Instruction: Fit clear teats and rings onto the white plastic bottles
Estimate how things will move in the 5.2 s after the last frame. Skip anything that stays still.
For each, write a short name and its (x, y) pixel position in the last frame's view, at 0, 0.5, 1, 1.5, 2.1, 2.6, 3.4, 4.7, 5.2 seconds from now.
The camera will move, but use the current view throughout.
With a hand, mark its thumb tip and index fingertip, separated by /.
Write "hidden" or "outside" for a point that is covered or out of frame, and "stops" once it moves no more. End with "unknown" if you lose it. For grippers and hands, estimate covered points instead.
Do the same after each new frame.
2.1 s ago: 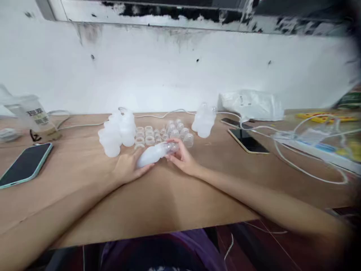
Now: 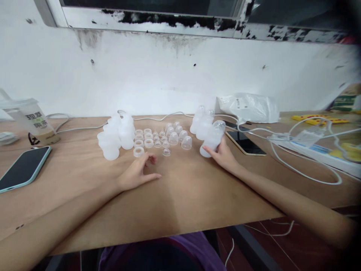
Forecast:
clear screw ring: (139, 151) (139, 151) (139, 151) (139, 151) (139, 151) (144, 154) (152, 157) (147, 156) (152, 151)
clear teat: (166, 152) (166, 152) (166, 152) (166, 152) (166, 152) (165, 150) (165, 152) (168, 143) (160, 146)
left hand: (160, 175)/(158, 160) (160, 176)/(158, 161) (160, 176)/(158, 163) (157, 179)/(156, 157) (155, 178)/(156, 157) (146, 162)/(148, 155) (152, 164)/(154, 151) (150, 159)/(147, 149) (155, 156)/(153, 144)

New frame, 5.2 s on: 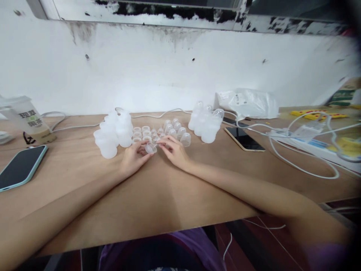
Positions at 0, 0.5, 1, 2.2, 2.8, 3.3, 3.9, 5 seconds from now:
clear screw ring: (150, 148) (150, 148) (155, 151) (155, 153) (154, 152) (156, 153) stops
clear teat: (157, 143) (152, 147) (156, 151) (155, 152) (155, 151) (156, 153) stops
left hand: (154, 154)/(151, 142) (155, 153)/(152, 142) (156, 156)/(159, 145) (151, 158)/(150, 155) (153, 156)/(151, 154) (154, 154)/(152, 152) (153, 155)/(151, 153) (155, 160)/(155, 154)
right hand: (162, 146)/(156, 142) (158, 152)/(151, 151) (156, 156)/(153, 143) (159, 158)/(152, 145) (157, 155)/(151, 148) (157, 153)/(152, 150) (158, 155)/(152, 152) (159, 157)/(152, 152)

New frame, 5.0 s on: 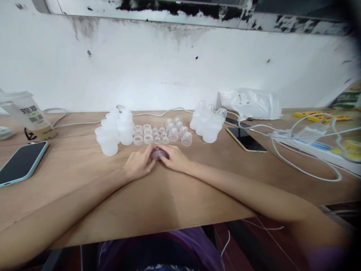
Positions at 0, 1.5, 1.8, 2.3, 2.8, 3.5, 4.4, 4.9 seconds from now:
clear screw ring: (159, 154) (157, 151) stops
clear teat: (159, 152) (157, 150) stops
left hand: (156, 158)/(156, 152) (152, 155)/(154, 149) (152, 154)/(154, 149) (152, 149)/(152, 143) (153, 152)/(153, 147) stops
right hand: (160, 155)/(153, 150) (156, 154)/(150, 147) (158, 154)/(151, 146) (158, 148)/(154, 140) (160, 149)/(154, 146) stops

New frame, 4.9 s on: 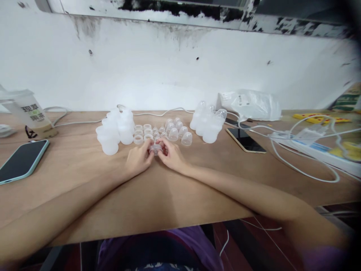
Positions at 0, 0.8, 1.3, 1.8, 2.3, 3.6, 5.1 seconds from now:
white plastic bottle: (108, 141) (108, 141) (108, 141) (108, 141) (144, 140) (153, 146) (151, 153)
clear screw ring: (156, 148) (157, 153) (165, 146) (161, 146) (164, 144) (165, 139) (163, 148)
clear teat: (156, 148) (157, 151) (165, 145) (162, 146) (165, 143) (169, 138) (168, 148)
left hand: (152, 151)/(153, 147) (153, 154)/(154, 150) (132, 142)/(128, 127) (114, 143)/(102, 140) (148, 146)/(140, 142) (152, 153)/(153, 137) (150, 159)/(153, 144)
right hand: (160, 151)/(155, 145) (159, 153)/(151, 151) (165, 147)/(158, 142) (159, 144)/(156, 139) (165, 137)/(161, 133) (166, 140)/(168, 133) (161, 154)/(162, 146)

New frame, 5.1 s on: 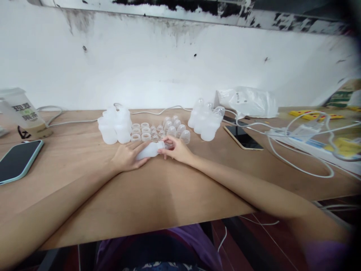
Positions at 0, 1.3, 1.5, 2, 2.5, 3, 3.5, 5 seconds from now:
white plastic bottle: (148, 151) (147, 148) (149, 151) (150, 152) (150, 150) (150, 151) (149, 149) (142, 139)
clear screw ring: (161, 147) (161, 144) (163, 148) (164, 148) (163, 147) (163, 148) (161, 146) (153, 132)
clear teat: (166, 146) (165, 143) (167, 146) hidden hidden hidden hidden (155, 130)
clear dome cap: (185, 137) (185, 137) (185, 137) (185, 137) (185, 137) (185, 137) (185, 137) (163, 136)
left hand: (148, 158)/(151, 143) (147, 154)/(149, 138) (148, 157)/(151, 142) (149, 158)/(153, 143) (149, 157)/(152, 141) (149, 157)/(152, 141) (147, 155)/(151, 140) (145, 146)/(139, 133)
right hand: (159, 152)/(160, 144) (160, 153)/(158, 137) (160, 149)/(161, 146) (161, 145)/(162, 150) (162, 144)/(161, 149) (160, 147)/(162, 149) (160, 146)/(164, 144) (168, 134)/(166, 133)

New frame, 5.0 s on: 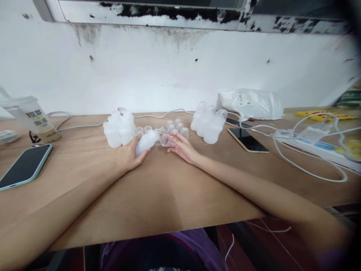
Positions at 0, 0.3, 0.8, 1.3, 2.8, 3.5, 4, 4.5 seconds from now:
white plastic bottle: (146, 142) (146, 143) (148, 146) (151, 149) (149, 153) (222, 140) (221, 139) hidden
clear screw ring: (156, 135) (156, 135) (159, 139) (163, 143) (163, 145) hidden hidden hidden
clear teat: (159, 133) (160, 133) (163, 138) (168, 140) hidden hidden hidden hidden
clear dome cap: (166, 140) (166, 140) (168, 139) (169, 141) (168, 142) (229, 125) (227, 124) hidden
left hand: (148, 149)/(143, 137) (149, 150)/(143, 137) (151, 152)/(147, 138) (152, 155)/(150, 140) (153, 156)/(156, 153) (157, 157)/(160, 154) stops
right hand: (170, 137)/(169, 136) (170, 137)/(170, 137) (172, 136)/(171, 135) (168, 142)/(166, 136) (160, 153)/(162, 138) (224, 133)/(229, 123) (220, 130)/(227, 119) unknown

